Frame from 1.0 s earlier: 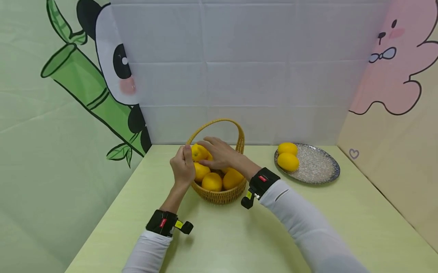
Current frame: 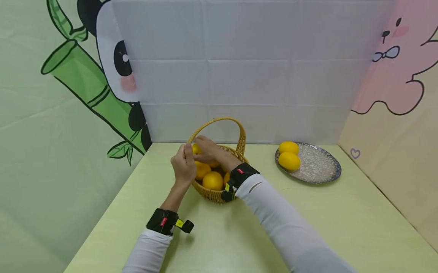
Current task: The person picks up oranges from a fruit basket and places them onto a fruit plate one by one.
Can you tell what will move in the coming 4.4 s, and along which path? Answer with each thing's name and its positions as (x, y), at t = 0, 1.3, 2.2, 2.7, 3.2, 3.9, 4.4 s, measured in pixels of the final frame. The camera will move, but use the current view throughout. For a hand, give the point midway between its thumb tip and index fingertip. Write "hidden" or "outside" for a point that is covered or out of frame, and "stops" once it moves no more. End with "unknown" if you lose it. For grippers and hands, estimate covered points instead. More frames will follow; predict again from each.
yellow lemon-shaped citrus fruit: (197, 150) (200, 152) (216, 160) (228, 164) (240, 166) (257, 167) (272, 166)
right hand: (185, 148) (189, 152) (206, 159) (216, 165) (227, 167) (244, 168) (259, 167)

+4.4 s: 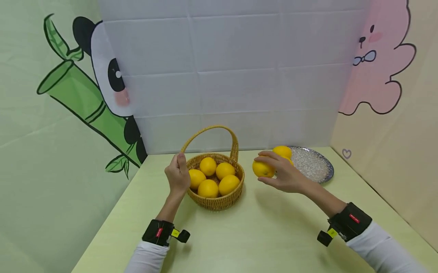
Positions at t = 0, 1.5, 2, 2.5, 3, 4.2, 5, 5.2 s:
yellow lemon-shaped citrus fruit: (264, 168) (293, 168) (294, 172) (290, 175) (287, 172) (286, 169) stops
right hand: (251, 171) (280, 168) (281, 172) (278, 175) (275, 171) (275, 168) (276, 166) (274, 164)

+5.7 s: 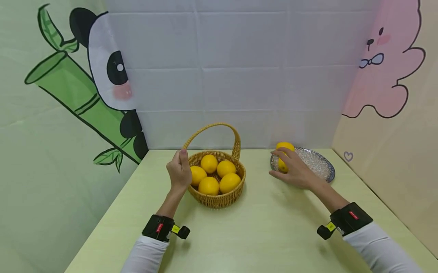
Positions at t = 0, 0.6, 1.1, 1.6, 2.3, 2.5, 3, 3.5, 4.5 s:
right hand: (264, 162) (249, 164) (237, 167) (226, 170) (216, 172) (214, 172) (204, 177) (200, 184) (194, 187)

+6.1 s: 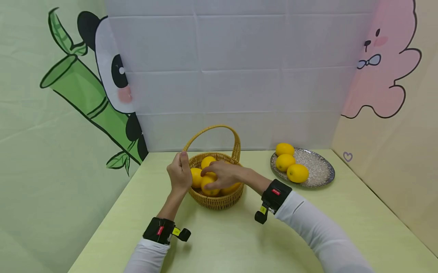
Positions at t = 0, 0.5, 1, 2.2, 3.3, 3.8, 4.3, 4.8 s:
yellow lemon-shaped citrus fruit: (210, 185) (215, 179) (224, 173) (257, 166) (285, 164) (303, 163) (313, 169) (317, 173)
right hand: (197, 181) (203, 175) (212, 170) (245, 162) (274, 160) (289, 159) (301, 163) (304, 169)

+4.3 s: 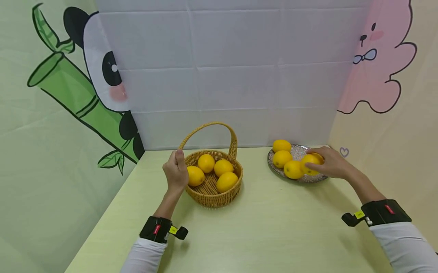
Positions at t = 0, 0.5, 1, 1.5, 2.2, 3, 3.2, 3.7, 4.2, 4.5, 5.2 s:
right hand: (299, 159) (302, 165) (298, 167) (298, 165) (299, 163) (287, 155) (280, 155) (266, 155) (248, 153) (237, 151) (217, 162)

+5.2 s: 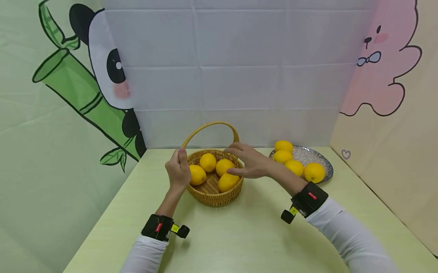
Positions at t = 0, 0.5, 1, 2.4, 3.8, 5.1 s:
yellow lemon-shaped citrus fruit: (229, 181) (229, 181) (229, 181) (226, 181) (224, 181) (234, 173)
right hand: (220, 161) (211, 170) (208, 176) (211, 183) (211, 184) (222, 174)

